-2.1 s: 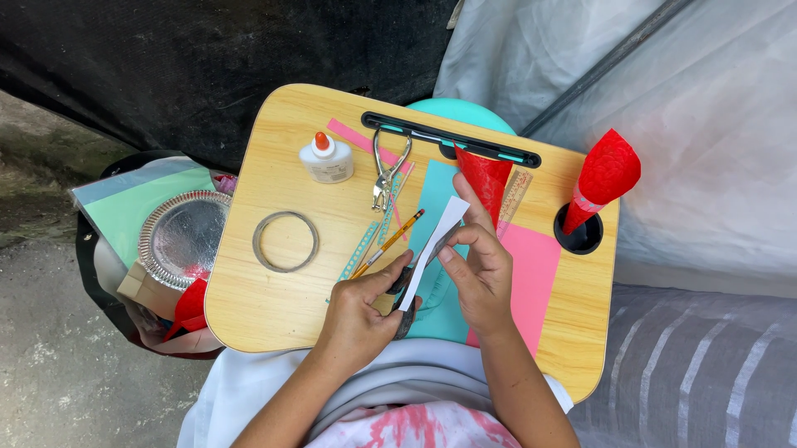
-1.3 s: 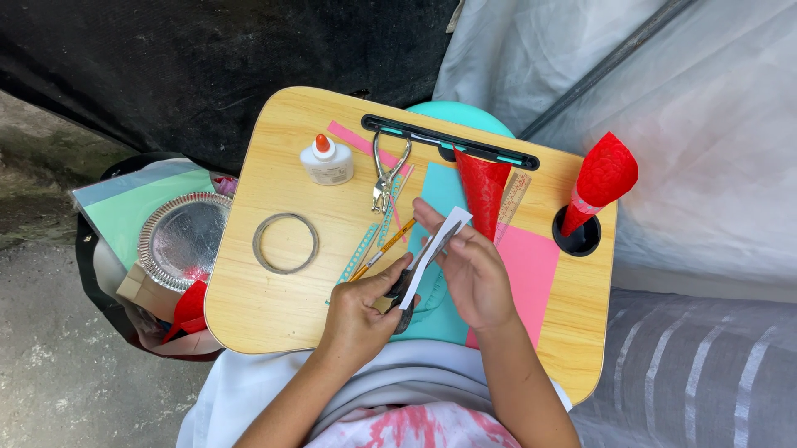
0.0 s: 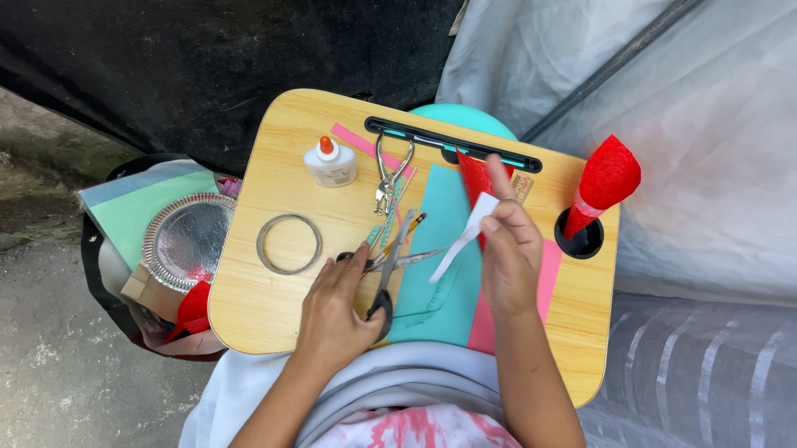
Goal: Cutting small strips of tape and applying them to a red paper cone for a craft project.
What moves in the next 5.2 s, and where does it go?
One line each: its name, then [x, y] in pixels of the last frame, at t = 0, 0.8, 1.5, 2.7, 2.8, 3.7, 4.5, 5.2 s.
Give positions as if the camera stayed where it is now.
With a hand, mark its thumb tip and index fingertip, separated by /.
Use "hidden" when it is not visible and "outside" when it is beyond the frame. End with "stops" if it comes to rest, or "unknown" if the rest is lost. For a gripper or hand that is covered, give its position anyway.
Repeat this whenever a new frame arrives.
black-handled scissors: [387, 265] [390, 258] [413, 263] [417, 263] [418, 262] [413, 264] [409, 266] [280, 219]
white tape strip: [466, 236] [443, 247] [426, 260] [424, 260] [424, 259] [420, 257] [416, 257] [368, 180]
left hand: [378, 304]/[364, 245] [373, 282]/[377, 219] [400, 301]/[409, 238] [410, 297]/[411, 247] [409, 298]/[410, 249] [410, 299]/[410, 253] [412, 300]/[410, 263] [279, 256]/[256, 242]
right hand: [484, 224]/[486, 229] [453, 243]/[457, 244] [440, 249]/[445, 250] [439, 244]/[437, 247] [439, 243]/[438, 247] [451, 227]/[441, 250] [443, 229]/[435, 249] [378, 273]/[377, 199]

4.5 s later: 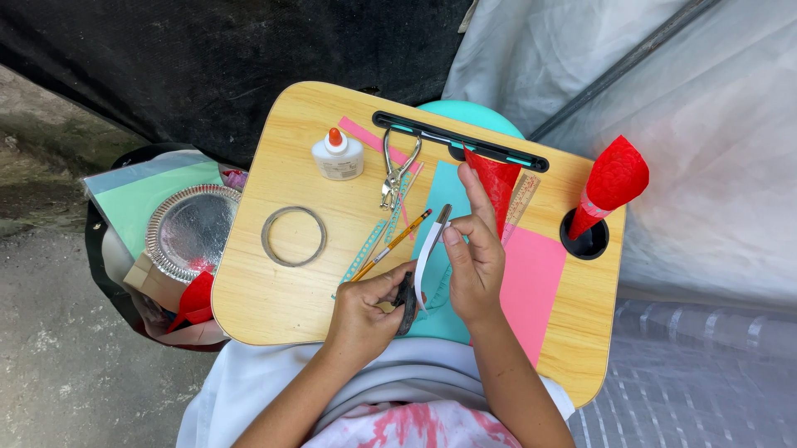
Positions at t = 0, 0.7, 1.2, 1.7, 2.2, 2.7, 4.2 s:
black-handled scissors: [415, 268] [287, 216] [291, 218] [295, 226] [294, 226] [297, 227] [296, 239]
white tape strip: [422, 259] [376, 180] [466, 204] [460, 214] [455, 218] [442, 224] [416, 243]
red paper cone: [496, 187] [496, 187] [496, 187] [496, 187] [496, 187] [496, 187] [464, 198]
left hand: [416, 302]/[415, 264] [285, 253]/[262, 238] [290, 253]/[267, 244] [273, 245]/[266, 252] [271, 248]/[275, 241] [272, 244]/[276, 249] [408, 258]/[404, 260]
right hand: [451, 231]/[441, 251] [383, 273]/[384, 199] [446, 245]/[462, 205] [485, 253]/[482, 218] [485, 256]/[475, 221] [468, 266]/[458, 228] [462, 233]/[480, 217]

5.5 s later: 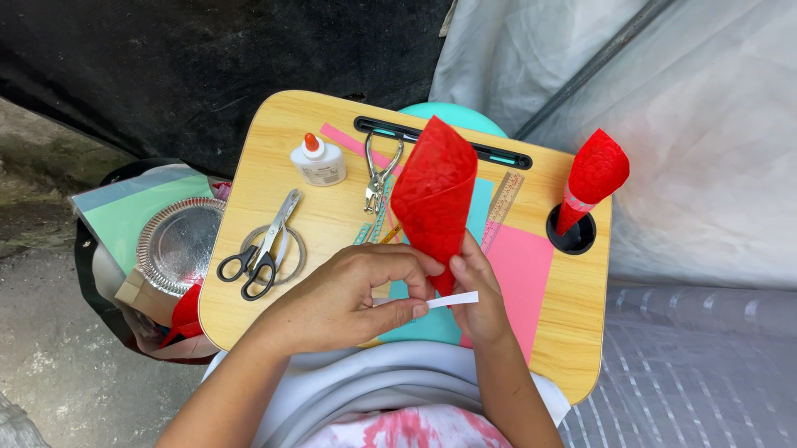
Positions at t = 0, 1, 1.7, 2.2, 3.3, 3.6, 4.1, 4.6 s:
white tape strip: [430, 302] [408, 282] [408, 279] [405, 275] [408, 270] [408, 268] [408, 271] [400, 270]
red paper cone: [436, 202] [421, 218] [419, 223] [419, 225] [425, 228] [425, 228] [425, 230] [418, 234]
left hand: [420, 307]/[416, 310] [389, 290]/[390, 292] [390, 294]/[382, 296] [387, 290]/[380, 293] [391, 286]/[384, 288] [389, 286]/[384, 286] [388, 290]/[381, 288] [380, 285]/[369, 286]
right hand: [455, 257]/[435, 221] [431, 272]/[446, 233] [430, 279]/[451, 244] [430, 284]/[453, 249] [434, 285]/[443, 286] [433, 283]/[452, 288] [440, 278]/[464, 237] [434, 278]/[462, 238]

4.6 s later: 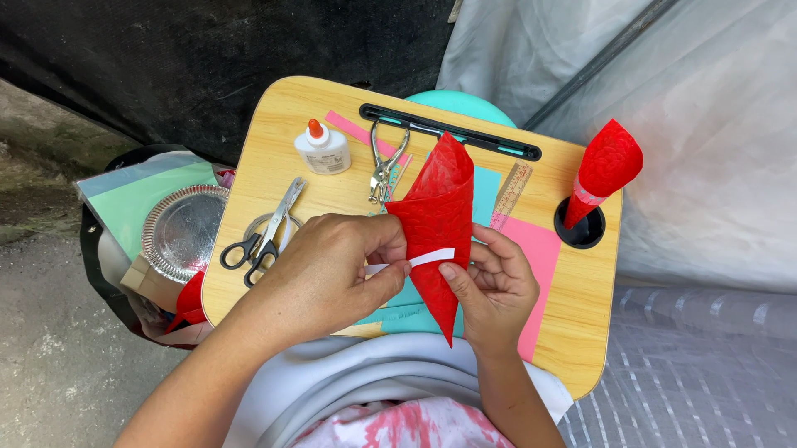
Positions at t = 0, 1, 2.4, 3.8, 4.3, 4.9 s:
white tape strip: [413, 261] [422, 260] [423, 264] [409, 246] [411, 245] [420, 262]
red paper cone: [438, 224] [444, 229] [448, 256] [458, 242] [443, 240] [445, 259]
left hand: [394, 276]/[383, 276] [402, 273]/[390, 277] [405, 262]/[403, 265] [408, 246]/[404, 246] [418, 255]/[412, 253] [416, 269]/[415, 272]
right hand: [446, 270]/[476, 230] [452, 269]/[471, 233] [433, 278]/[446, 248] [450, 271]/[468, 233] [469, 281]/[555, 218] [425, 294]/[432, 225]

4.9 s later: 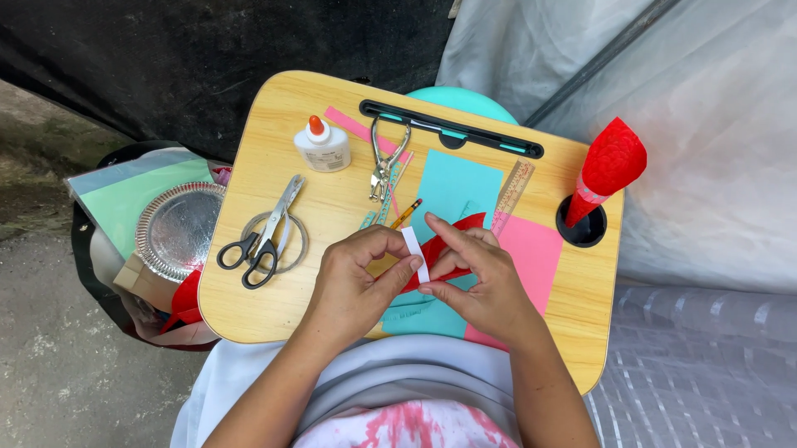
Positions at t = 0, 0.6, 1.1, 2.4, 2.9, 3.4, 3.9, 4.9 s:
white tape strip: [416, 255] [413, 254] [414, 265] [421, 254] [427, 243] [433, 245] hidden hidden
red paper cone: [442, 253] [436, 253] [433, 255] [397, 249] [400, 247] [408, 247] [419, 254] [416, 274]
left hand: [412, 263]/[412, 266] [408, 265]/[410, 269] [406, 268]/[408, 275] [402, 295]/[378, 234] [403, 288]/[376, 233] [404, 285]/[383, 236] [419, 311]/[400, 253] [420, 273]/[415, 215]
right hand: [421, 287]/[430, 218] [419, 286]/[444, 212] [419, 294]/[445, 220] [408, 271]/[430, 225] [418, 250]/[420, 257] [423, 249]/[417, 258] [439, 246]/[429, 261] [431, 268]/[435, 268]

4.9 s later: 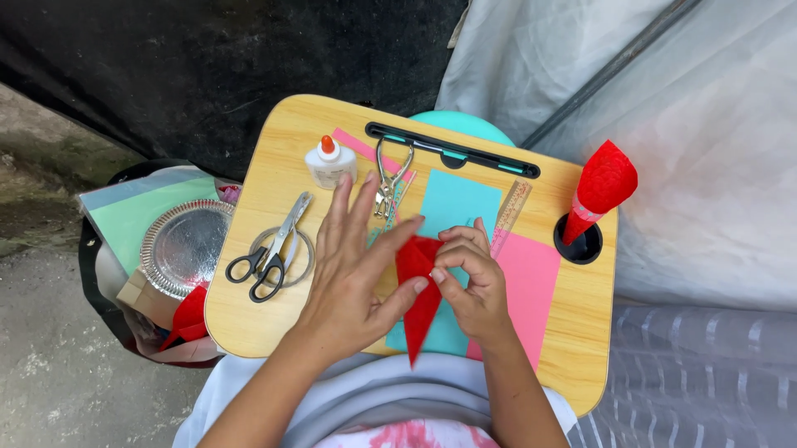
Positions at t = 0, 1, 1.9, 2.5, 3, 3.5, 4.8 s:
white tape strip: hidden [425, 286] [430, 273] [415, 272] [414, 275] [409, 280] [375, 279]
red paper cone: [418, 281] [428, 302] [421, 249] [407, 237] [405, 255] [407, 260] [389, 260]
left hand: [425, 278]/[420, 222] [415, 289]/[403, 291] [416, 282]/[418, 282] [418, 285]/[407, 272] [419, 282]/[420, 272] [413, 283]/[423, 275] [397, 280]/[387, 246]
right hand: [433, 275]/[437, 276] [424, 294]/[434, 297] [432, 305]/[461, 209] [391, 295]/[420, 232] [421, 279]/[429, 236] [420, 279]/[428, 276] [395, 300]/[416, 236]

